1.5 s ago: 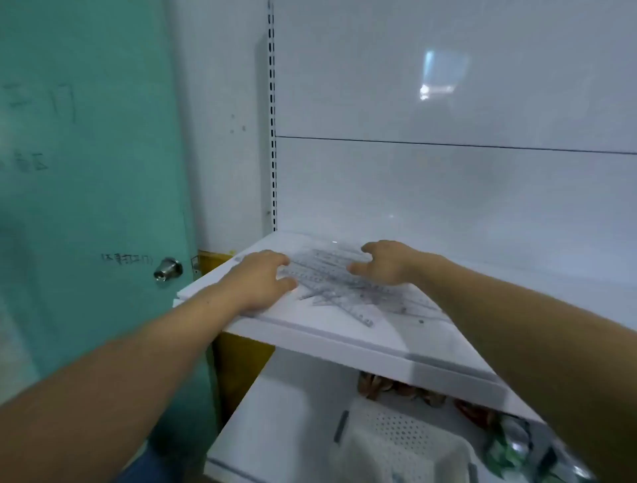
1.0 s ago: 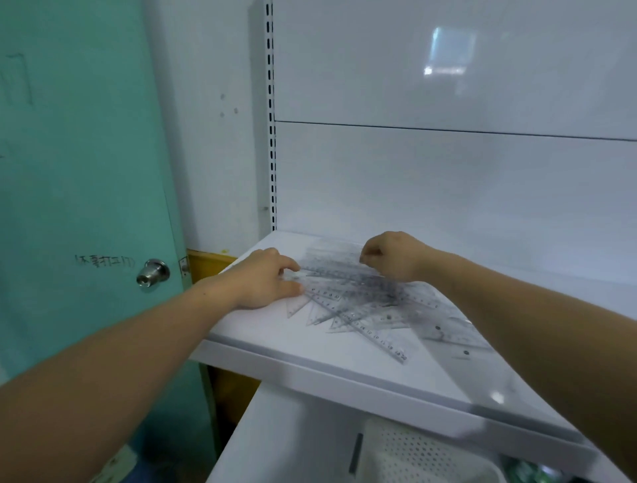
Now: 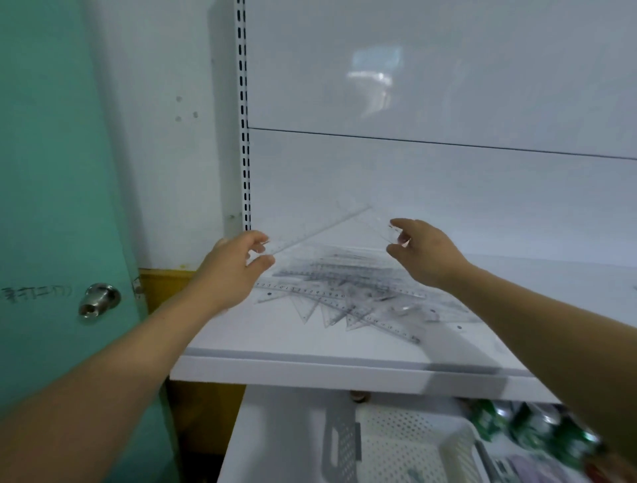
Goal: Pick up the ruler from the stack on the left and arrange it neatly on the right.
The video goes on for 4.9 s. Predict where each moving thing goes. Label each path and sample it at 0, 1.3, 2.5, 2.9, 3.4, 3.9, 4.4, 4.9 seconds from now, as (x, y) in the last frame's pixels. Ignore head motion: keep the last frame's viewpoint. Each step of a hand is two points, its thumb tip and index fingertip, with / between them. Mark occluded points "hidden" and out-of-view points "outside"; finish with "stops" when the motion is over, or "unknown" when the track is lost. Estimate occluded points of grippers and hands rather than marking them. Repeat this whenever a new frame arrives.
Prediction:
clear plastic ruler: (315, 232) outside outside outside outside hidden hidden hidden
clear plastic ruler: (366, 216) outside outside (629, 292) (629, 292) hidden hidden hidden
left hand: (272, 253)/(268, 234) outside/(636, 295) outside outside outside/(616, 281) (537, 336)/(498, 308) (367, 319)/(349, 294) (318, 266)/(310, 245)
right hand: (388, 241)/(390, 218) outside outside outside outside (539, 292)/(500, 264) (395, 277)/(376, 254) (350, 266)/(341, 253)

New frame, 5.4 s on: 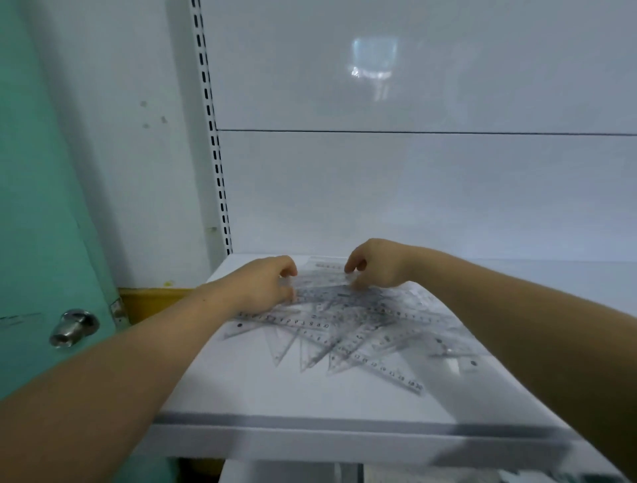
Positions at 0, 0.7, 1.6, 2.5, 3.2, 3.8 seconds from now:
clear plastic ruler: (328, 284) (333, 273) (378, 269) outside outside outside
clear plastic ruler: (330, 265) (331, 247) (433, 254) outside outside outside
left hand: (295, 289)/(296, 271) (284, 269)/(289, 252) (331, 268)/(327, 256) outside outside/(623, 265) outside
right hand: (347, 285)/(344, 267) (369, 258)/(365, 254) (469, 273)/(467, 250) outside outside outside

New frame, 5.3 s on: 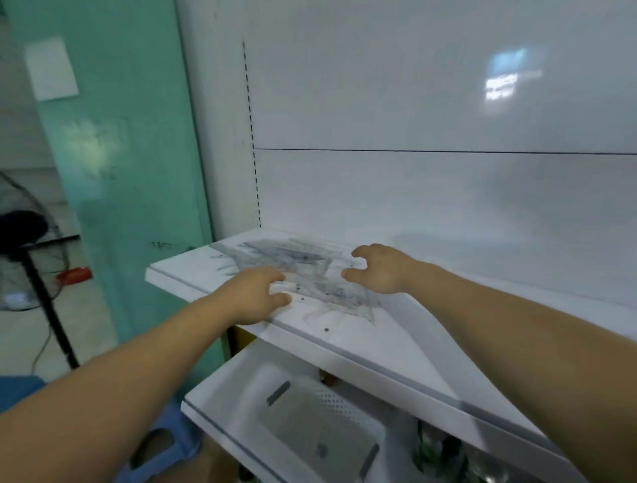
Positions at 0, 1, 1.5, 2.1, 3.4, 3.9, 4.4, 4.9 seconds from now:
clear ruler with bold numbers: hidden (286, 266) (259, 261) (289, 228) outside outside outside outside
clear plastic ruler: hidden (285, 243) (283, 242) (326, 218) outside outside outside outside
left hand: (292, 295)/(287, 275) (261, 258)/(263, 252) (235, 258)/(248, 249) (266, 235)/(282, 222) outside (620, 346)/(620, 325) outside outside
right hand: (340, 271)/(352, 250) (293, 245)/(300, 239) (290, 247)/(300, 236) (328, 234)/(350, 225) outside outside outside outside

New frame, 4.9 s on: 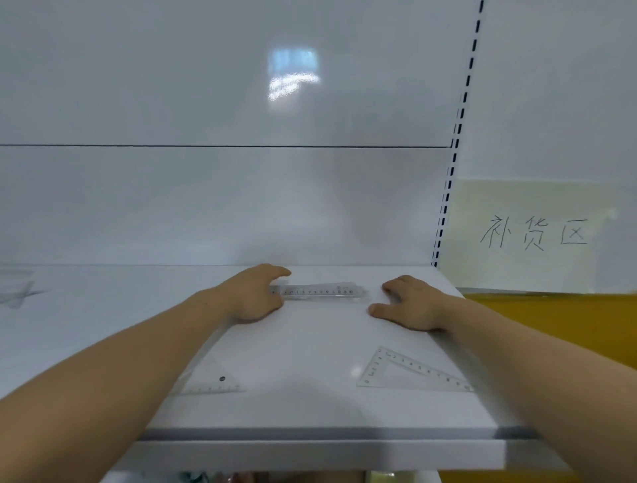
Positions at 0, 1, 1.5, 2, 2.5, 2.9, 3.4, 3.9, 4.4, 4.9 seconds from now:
clear ruler with bold numbers: hidden hidden hidden hidden outside outside outside outside (91, 350) (232, 307)
clear plastic ruler: hidden hidden hidden hidden outside outside outside outside (185, 345) (314, 299)
left hand: (284, 297)/(288, 270) outside outside outside outside outside outside outside (61, 334)/(108, 305) (197, 294)/(218, 286)
right hand: (366, 305)/(383, 285) outside outside outside outside outside outside outside/(1, 262) (168, 391)/(223, 348) (335, 314)/(352, 293)

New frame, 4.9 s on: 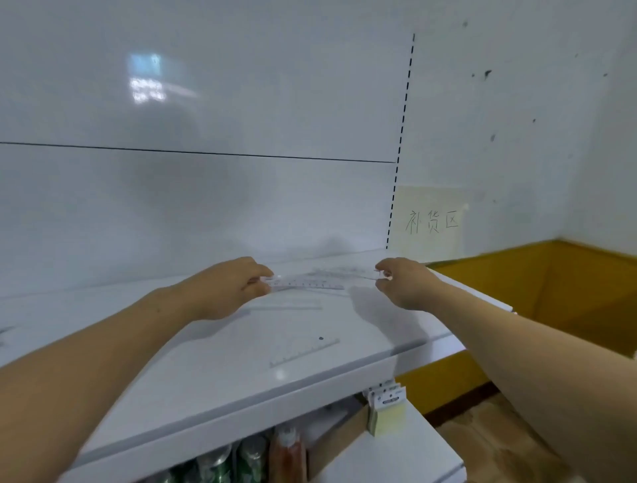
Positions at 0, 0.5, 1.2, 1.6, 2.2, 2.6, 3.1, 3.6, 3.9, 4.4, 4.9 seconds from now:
clear ruler with bold numbers: (305, 285) (287, 268) (327, 273) (304, 277) hidden hidden hidden hidden hidden hidden hidden
clear plastic ruler: (348, 273) (306, 278) (336, 273) (336, 273) hidden hidden hidden hidden hidden hidden hidden
left hand: (269, 281)/(273, 275) (255, 274)/(253, 266) (304, 281)/(291, 276) (287, 290)/(266, 271) outside outside outside outside outside outside outside
right hand: (377, 276)/(376, 263) (332, 270)/(324, 260) (370, 277)/(367, 265) (329, 264)/(322, 245) outside outside outside outside outside outside outside/(32, 304)

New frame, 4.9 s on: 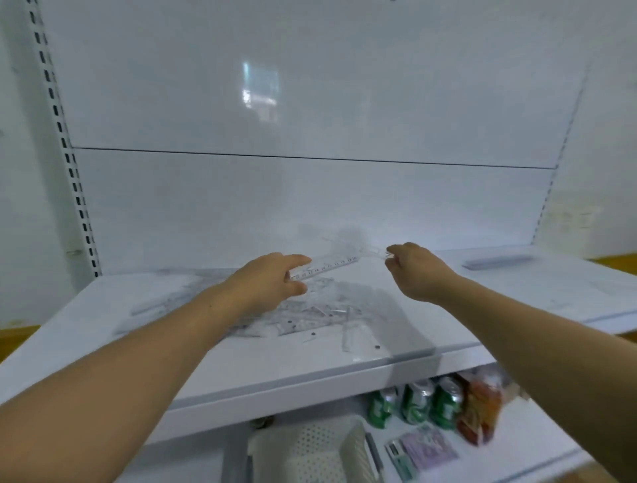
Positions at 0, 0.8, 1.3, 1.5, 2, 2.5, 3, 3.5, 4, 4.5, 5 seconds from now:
clear ruler with bold numbers: (324, 268) (568, 282) (526, 270) (510, 267) (520, 256) (516, 257) (510, 260) hidden hidden hidden hidden
clear plastic ruler: (358, 248) (633, 269) (530, 256) (505, 257) (517, 259) (516, 260) (516, 260) hidden hidden hidden hidden
clear ruler with black markings: hidden hidden hidden hidden hidden hidden hidden hidden (265, 266) (214, 266) (208, 260)
left hand: (309, 283)/(312, 255) (549, 299)/(531, 274) (506, 275)/(494, 262) (496, 272)/(481, 260) (505, 261)/(489, 249) (507, 267)/(488, 255) (502, 269)/(473, 255) (411, 318)/(372, 299) (281, 321)/(251, 304) (192, 302)/(188, 295) (184, 314)/(191, 299)
right hand: (390, 255)/(391, 261) outside (555, 256)/(542, 251) (528, 253)/(515, 249) (546, 262)/(531, 246) (550, 264)/(533, 256) (521, 248)/(494, 234) (418, 271)/(388, 251) (297, 275)/(284, 260) (251, 263)/(254, 268) (249, 253)/(252, 256)

